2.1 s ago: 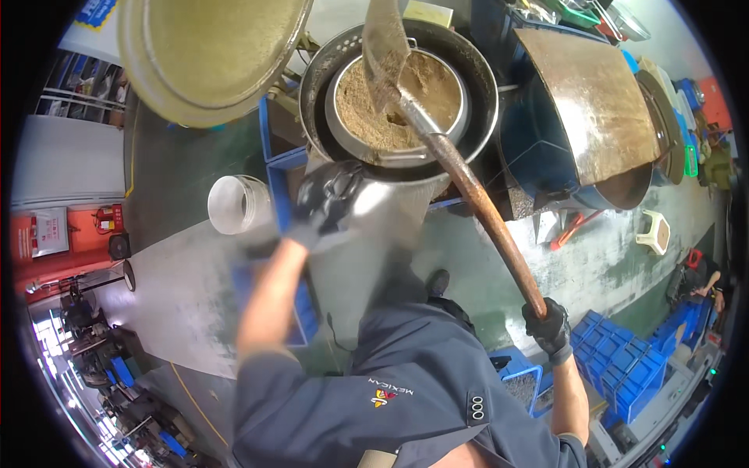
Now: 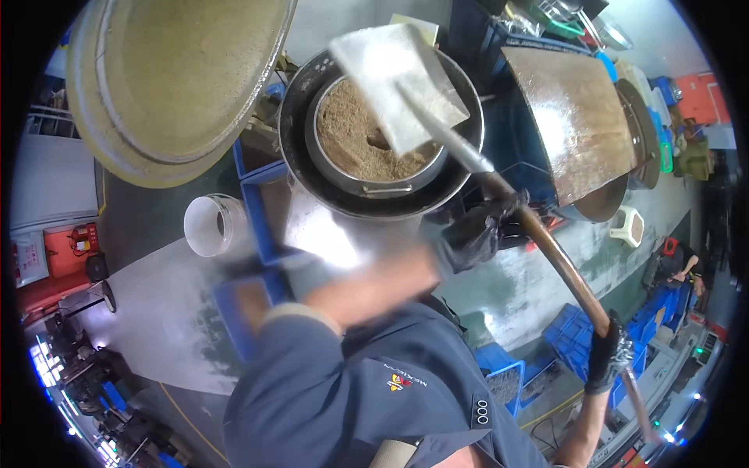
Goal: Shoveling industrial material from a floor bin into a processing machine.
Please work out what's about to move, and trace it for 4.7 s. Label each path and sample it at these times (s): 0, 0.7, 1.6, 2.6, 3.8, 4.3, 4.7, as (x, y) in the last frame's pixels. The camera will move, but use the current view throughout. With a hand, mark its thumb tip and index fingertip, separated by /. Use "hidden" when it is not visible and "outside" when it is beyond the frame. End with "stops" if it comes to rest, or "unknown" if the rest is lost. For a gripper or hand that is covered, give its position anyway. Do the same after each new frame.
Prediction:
metal shovel with wooden handle: (482, 171) (460, 103) (446, 171) (449, 193) (440, 201) (454, 224) (385, 305)
left hand: (502, 207)/(520, 201) (437, 88)/(452, 84) (480, 168)/(491, 174) (463, 187)/(475, 194) (481, 198)/(481, 210) (494, 200)/(504, 208) (427, 249)/(440, 258)
right hand: (602, 328)/(609, 313) (617, 55)/(609, 42) (559, 281)/(572, 283) (529, 339)/(541, 338) (534, 373)/(546, 376) (573, 377)/(582, 379) (557, 399)/(568, 397)

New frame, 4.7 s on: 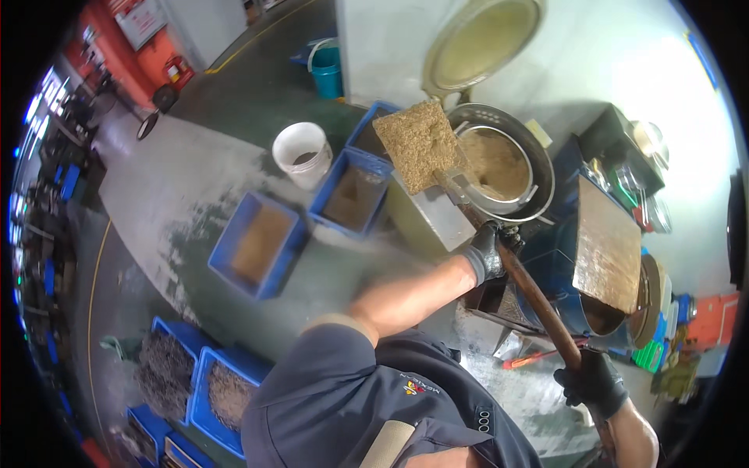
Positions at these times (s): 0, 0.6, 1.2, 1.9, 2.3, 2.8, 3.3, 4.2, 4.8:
metal shovel with wooden handle: (472, 215) (288, 253) (270, 270) (318, 259) (486, 252) (583, 241) (533, 168) (522, 205) (516, 209)
left hand: (501, 219)/(509, 224) (312, 260)/(314, 260) (288, 272)/(289, 273) (345, 270)/(346, 275) (512, 269)/(521, 270) (626, 224)/(630, 229) (552, 168)/(555, 169) (536, 225)/(536, 231) (534, 238)/(532, 243)
right hand: (561, 374)/(568, 379) (363, 316)/(374, 308) (336, 321)/(340, 312) (415, 350)/(417, 357) (547, 386)/(549, 383) (660, 433)/(669, 422) (647, 178)/(647, 174) (551, 309)/(556, 315) (533, 326)/(538, 333)

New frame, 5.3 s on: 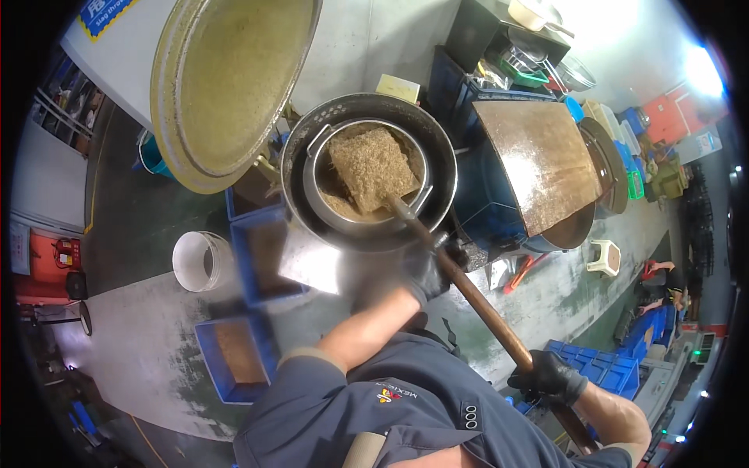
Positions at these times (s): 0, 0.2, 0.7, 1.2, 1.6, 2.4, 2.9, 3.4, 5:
metal shovel with wooden handle: (431, 243) (428, 245) (421, 238) (431, 241) (433, 272) (277, 381) (274, 390) (272, 393) (411, 116)
left hand: (445, 238)/(457, 243) (433, 228)/(444, 234) (435, 232)/(444, 236) (452, 234)/(460, 239) (454, 239)/(464, 246) (287, 366)/(290, 367) (298, 377)/(297, 377) (289, 373)/(294, 372) (414, 107)/(411, 109)
right hand: (512, 378)/(521, 378) (511, 382)/(520, 382) (510, 391)/(520, 393) (533, 399)/(541, 396) (572, 401)/(579, 397) (396, 415)/(403, 409) (348, 397)/(351, 393) (370, 391)/(374, 388) (611, 46)/(605, 40)

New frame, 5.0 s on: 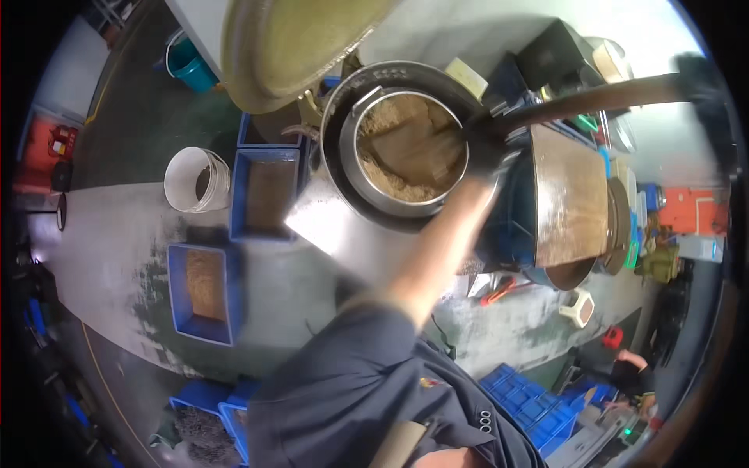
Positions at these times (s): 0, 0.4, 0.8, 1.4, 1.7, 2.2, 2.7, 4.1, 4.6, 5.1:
metal shovel with wooden handle: (509, 122) (499, 164) (472, 209) (468, 230) (472, 237) (467, 245) (458, 236) (267, 332) (231, 317) (226, 338)
left hand: (511, 114)/(510, 114) (490, 147)/(498, 146) (501, 219)/(506, 226) (491, 244)/(489, 250) (486, 245)/(488, 253) (464, 224)/(472, 232) (465, 228)/(472, 235) (274, 303)/(277, 307) (239, 315)/(241, 315) (223, 315)/(227, 317)
right hand: (696, 170)/(694, 162) (656, 184)/(651, 175) (572, 332)/(579, 332) (521, 375)/(528, 374) (511, 384)/(518, 384) (506, 410)/(514, 410) (502, 420)/(512, 420) (415, 418)/(424, 414) (297, 353)/(301, 346) (319, 356)/(322, 351)

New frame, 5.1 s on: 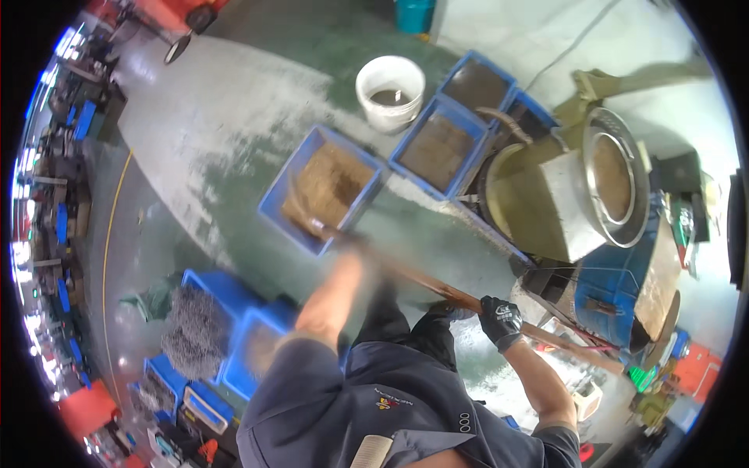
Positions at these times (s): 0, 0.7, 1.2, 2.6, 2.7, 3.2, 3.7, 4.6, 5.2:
metal shovel with wooden handle: (363, 250) (599, 290) (674, 271) (635, 252) (635, 261) (635, 266) (632, 262) (627, 262) (641, 276)
left hand: (355, 229)/(359, 233) (610, 296)/(613, 294) (691, 289)/(691, 294) (631, 272)/(630, 277) (632, 278)/(631, 282) (636, 281)/(636, 285) (625, 262)/(627, 270) (621, 266)/(622, 273) (634, 269)/(635, 276)
right hand: (484, 313)/(487, 309) (570, 408)/(570, 408) (701, 336)/(703, 336) (638, 354)/(638, 364) (634, 360)/(634, 369) (629, 365)/(629, 373) (624, 387)/(623, 395) (607, 396)/(606, 403) (616, 409)/(615, 414)

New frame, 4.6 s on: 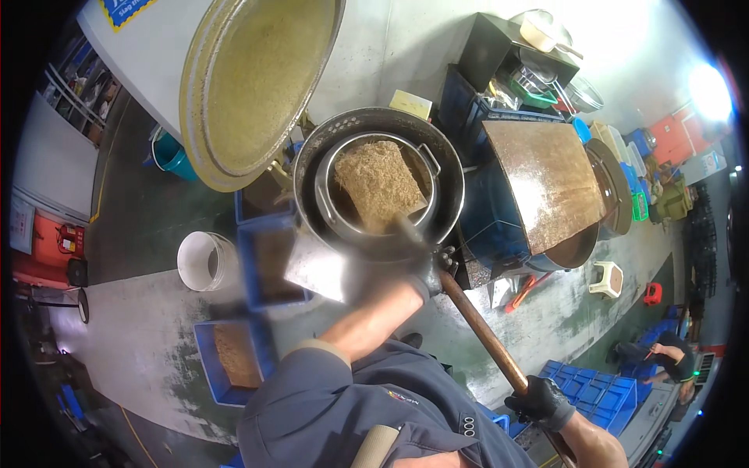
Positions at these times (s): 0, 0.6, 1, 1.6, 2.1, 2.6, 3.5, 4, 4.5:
metal shovel with wooden handle: (427, 253) (451, 255) (454, 290) (307, 397) (270, 399) (268, 402) (439, 289) (518, 154) (428, 181)
left hand: (440, 243)/(449, 247) (454, 235)/(463, 237) (458, 254)/(466, 257) (306, 371)/(310, 371) (274, 385)/(275, 387) (272, 383)/(277, 384) (484, 306)/(492, 299) (568, 142)/(577, 143) (454, 158)/(458, 150)
right hand: (510, 400)/(520, 400) (542, 393)/(550, 392) (571, 404)/(578, 401) (459, 427)/(466, 422) (361, 411)/(366, 403) (354, 404)/(356, 400) (555, 352)/(559, 350) (719, 311)/(722, 303) (578, 106)/(579, 103)

